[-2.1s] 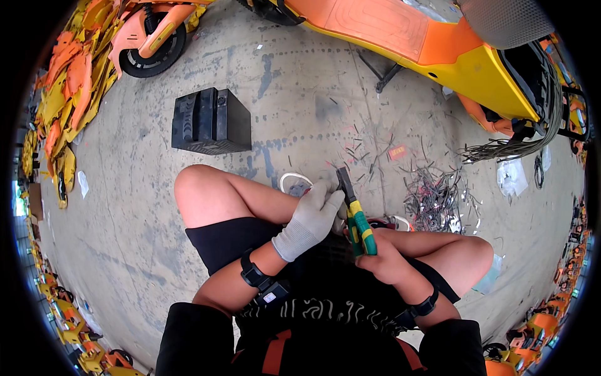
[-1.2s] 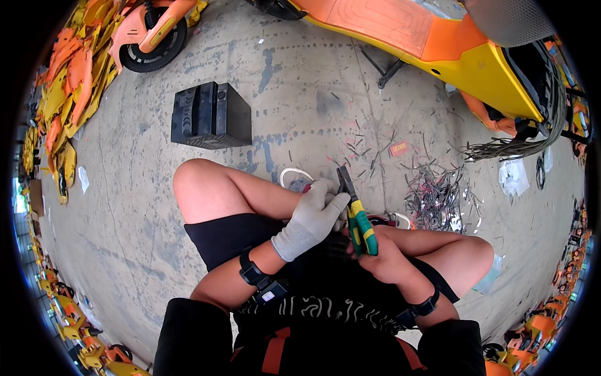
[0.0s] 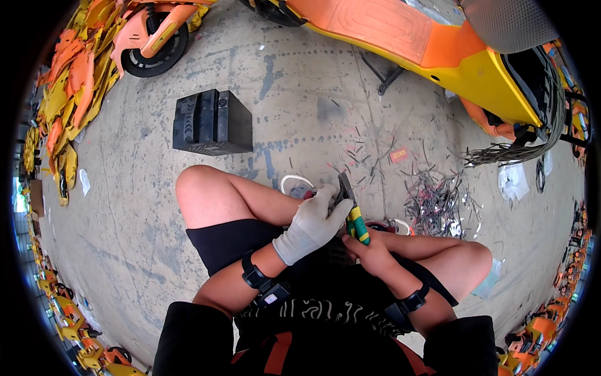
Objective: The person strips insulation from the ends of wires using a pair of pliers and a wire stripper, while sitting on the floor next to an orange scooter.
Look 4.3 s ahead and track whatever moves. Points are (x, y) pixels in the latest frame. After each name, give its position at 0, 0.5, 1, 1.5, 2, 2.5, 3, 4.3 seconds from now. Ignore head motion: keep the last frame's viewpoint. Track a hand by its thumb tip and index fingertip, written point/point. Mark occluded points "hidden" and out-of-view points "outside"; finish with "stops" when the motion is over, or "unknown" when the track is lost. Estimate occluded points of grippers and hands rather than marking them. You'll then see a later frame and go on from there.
green and yellow pliers: (354, 212) (355, 215) (353, 223) (356, 218) (389, 195) (398, 223) (380, 232) (378, 235)
small black wire connector with teal end: (336, 199) (332, 196) (327, 201) (337, 201) (355, 216) (360, 221) (360, 223) (358, 226)
left hand: (347, 205)/(336, 200) (330, 203)/(331, 195) (320, 207)/(322, 200) (330, 200)/(334, 208) (349, 216)/(350, 222) (353, 222)/(355, 225) (355, 225)/(354, 229) (353, 233)/(352, 229)
right hand: (344, 236)/(342, 238) (355, 244)/(355, 240) (369, 256)/(357, 250) (371, 259)/(349, 232) (395, 216)/(375, 205) (381, 224)/(382, 215) (363, 226)/(370, 220) (364, 231)/(369, 222)

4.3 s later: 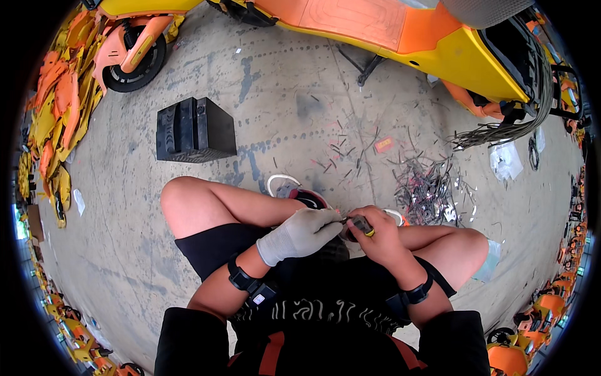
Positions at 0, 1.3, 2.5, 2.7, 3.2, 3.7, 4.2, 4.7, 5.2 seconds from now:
green and yellow pliers: (364, 227) (363, 239) (372, 228) (371, 225) (381, 221) (374, 223) (375, 223) (369, 221) (369, 225)
left hand: (338, 228)/(338, 223) (336, 223)/(353, 214) (344, 227)/(344, 219) (343, 226)/(343, 217) (326, 213)/(337, 205) (336, 222)/(343, 213) (333, 227)/(342, 215) (337, 229)/(343, 219) (338, 226)/(341, 219)
right hand: (350, 224)/(354, 215) (359, 223)/(356, 232) (350, 225)/(351, 226) (349, 222)/(350, 223) (360, 215)/(363, 210) (350, 228)/(357, 219) (350, 227)/(356, 224) (348, 226)/(353, 223) (353, 225)/(352, 223)

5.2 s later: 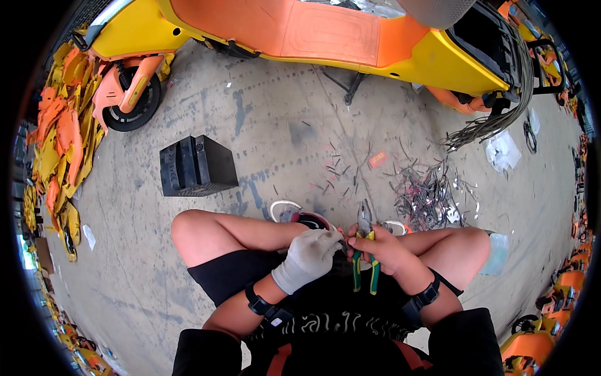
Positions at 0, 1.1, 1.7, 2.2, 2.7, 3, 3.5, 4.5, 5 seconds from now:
green and yellow pliers: (365, 239) (364, 240) (356, 248) (358, 248) (357, 250) (358, 248) (361, 247) (365, 238) (373, 224)
small black wire connector with teal end: (343, 242) (333, 226) (339, 231) (343, 237) (344, 238) (344, 238) (345, 238) (337, 230) (331, 221)
left hand: (336, 244)/(338, 237) (329, 231)/(330, 224) (338, 238)/(337, 229) (343, 242)/(343, 231) (342, 244)/(343, 234) (343, 244)/(344, 233) (344, 244)/(344, 233) (332, 232)/(338, 230) (326, 225)/(332, 224)
right hand: (350, 241)/(349, 239) (351, 250)/(347, 221) (346, 264)/(337, 247) (349, 260)/(342, 245) (346, 263)/(341, 256) (347, 258)/(343, 250) (347, 254)/(347, 249) (347, 242)/(342, 234) (368, 232)/(365, 204)

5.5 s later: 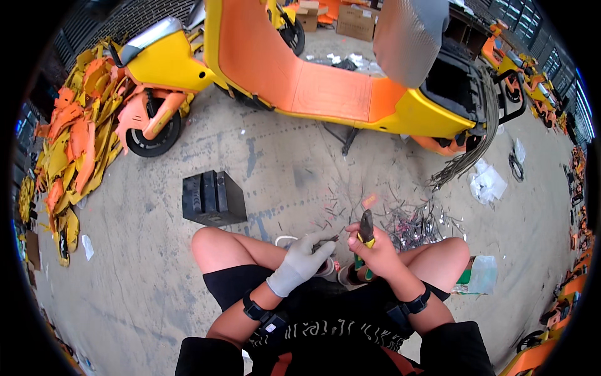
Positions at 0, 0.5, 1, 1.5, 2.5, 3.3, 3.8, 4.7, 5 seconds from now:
green and yellow pliers: (365, 240) (377, 241) (346, 182) (370, 168) (389, 160) (373, 187) (383, 133) (391, 145) (390, 148)
small black wire connector with teal end: (332, 239) (326, 246) (315, 159) (338, 150) (297, 164) (319, 163) (350, 94) (384, 125) (382, 128)
left hand: (332, 244)/(332, 236) (336, 255)/(336, 236) (324, 165)/(327, 158) (332, 155)/(340, 152) (291, 172)/(293, 160) (314, 172)/(316, 157) (353, 100)/(356, 101) (383, 128)/(378, 129) (381, 132)/(375, 137)
right hand: (347, 241)/(348, 234) (352, 240)/(351, 247) (333, 163)/(321, 168) (359, 178)/(352, 154) (386, 165)/(386, 162) (366, 197)/(359, 175) (375, 139)/(373, 120) (380, 151)/(377, 127) (379, 154)/(375, 129)

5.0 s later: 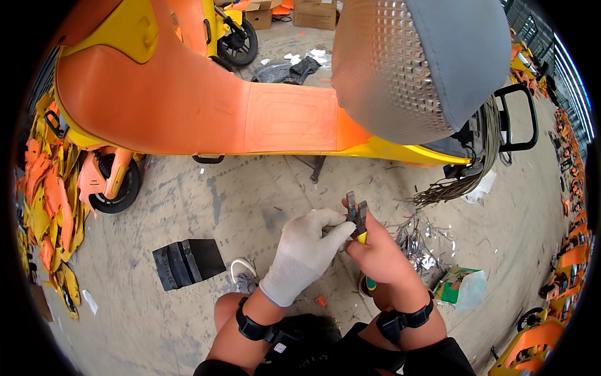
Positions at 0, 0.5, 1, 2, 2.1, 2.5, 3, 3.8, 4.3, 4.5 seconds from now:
green and yellow pliers: (360, 235) (355, 231) (348, 230) (349, 223) (348, 222) (338, 232) (332, 242) (335, 233) (332, 230) (374, 209)
small black wire connector with teal end: (349, 215) (341, 224) (339, 222) (341, 222) (341, 222) (330, 229) (323, 243) (331, 229) (327, 226) hidden
left hand: (347, 226)/(340, 225) (345, 227)/(338, 231) (341, 231)/(332, 229) (346, 237)/(338, 229) (346, 237)/(340, 231) (336, 243)/(320, 244) (325, 254)/(302, 253) (338, 238)/(328, 238) (337, 239)/(324, 234) (352, 256)/(331, 211)
right hand: (346, 245)/(340, 208) (345, 242)/(342, 206) (334, 243)/(336, 214) (334, 238)/(337, 225) (334, 239)/(337, 225) (330, 246)/(331, 227) (331, 254)/(329, 244) (326, 249)/(327, 217) (319, 242)/(322, 231) (356, 189)/(354, 200)

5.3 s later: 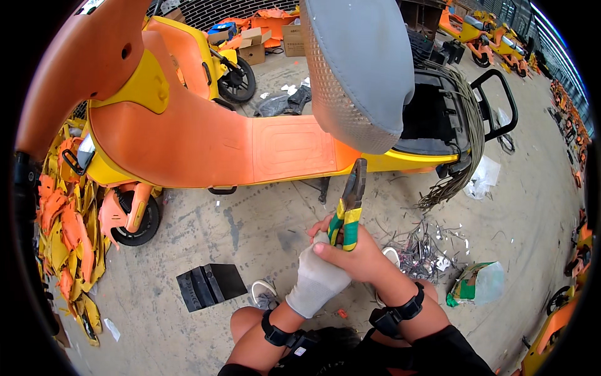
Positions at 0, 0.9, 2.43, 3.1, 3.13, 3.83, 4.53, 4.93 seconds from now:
green and yellow pliers: (347, 212) (326, 225) (321, 231) (326, 231) (326, 232) (319, 232) (317, 234) (320, 245)
small black wire connector with teal end: hidden (307, 206) (299, 215) (297, 218) (297, 218) (298, 212) (290, 211) (285, 221)
left hand: (356, 251)/(348, 235) (309, 219)/(299, 204) (304, 223)/(294, 213) (285, 229)/(291, 216) (286, 229)/(291, 216) (301, 218)/(295, 215) (284, 218)/(282, 212) (273, 222)/(277, 218)
right hand: (316, 252)/(320, 232) (317, 257)/(318, 244) (329, 262)/(329, 254) (345, 263)/(342, 259) (345, 263)/(342, 260) (328, 266)/(326, 259) (322, 271)/(313, 256) (328, 280)/(318, 270)

